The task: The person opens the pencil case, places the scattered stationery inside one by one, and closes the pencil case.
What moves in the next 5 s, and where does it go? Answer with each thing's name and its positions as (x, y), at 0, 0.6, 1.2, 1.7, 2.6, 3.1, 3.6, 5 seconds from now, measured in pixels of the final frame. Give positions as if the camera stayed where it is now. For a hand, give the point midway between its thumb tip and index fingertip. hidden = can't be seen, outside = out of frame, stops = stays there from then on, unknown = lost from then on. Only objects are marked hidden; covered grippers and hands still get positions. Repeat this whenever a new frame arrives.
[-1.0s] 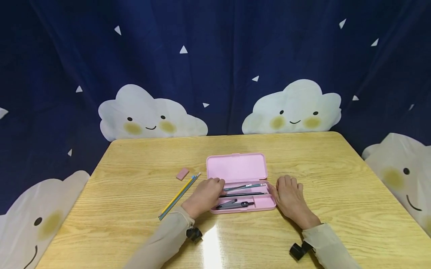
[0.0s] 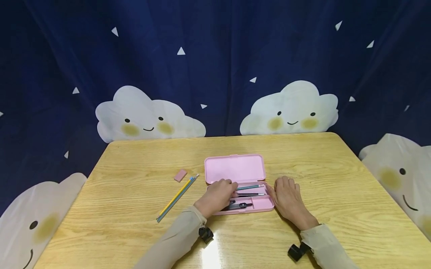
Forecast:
left hand: (237, 194) (241, 193) (238, 193) (237, 193) (239, 193) (239, 192) (239, 193) (185, 191)

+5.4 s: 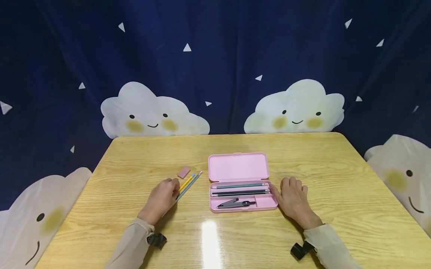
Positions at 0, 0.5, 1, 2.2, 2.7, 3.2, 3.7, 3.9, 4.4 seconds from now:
yellow pencil: (181, 190) (180, 191) (193, 184) (240, 190) stops
left hand: (179, 191) (177, 193) (192, 187) (238, 190) (241, 190) stops

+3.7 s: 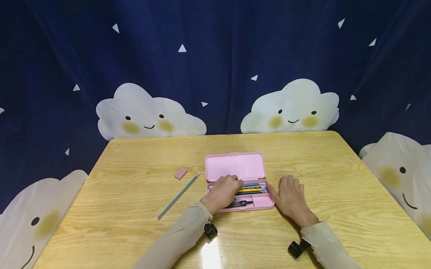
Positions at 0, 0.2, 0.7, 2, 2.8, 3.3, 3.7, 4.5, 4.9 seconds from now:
blue-gray pencil: (179, 196) (179, 196) (179, 196) (179, 196) (179, 196) (179, 196) (179, 193) (189, 183) (235, 186)
left hand: (240, 189) (239, 189) (238, 187) (221, 190) (176, 203) (177, 203) (174, 201) (181, 190) (216, 188)

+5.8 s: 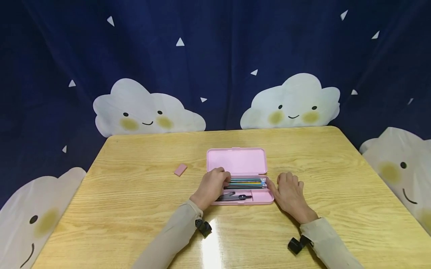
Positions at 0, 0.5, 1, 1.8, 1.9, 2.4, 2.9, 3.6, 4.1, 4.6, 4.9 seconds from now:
pink eraser: (181, 170) (181, 170) (181, 170) (184, 169) (184, 169) (184, 170) (196, 169) (230, 180) (243, 186) (255, 191) (262, 192)
left hand: (228, 183) (225, 183) (208, 172) (188, 172) (186, 172) (183, 174) (195, 172) (228, 183) (241, 187) (254, 191) (261, 190)

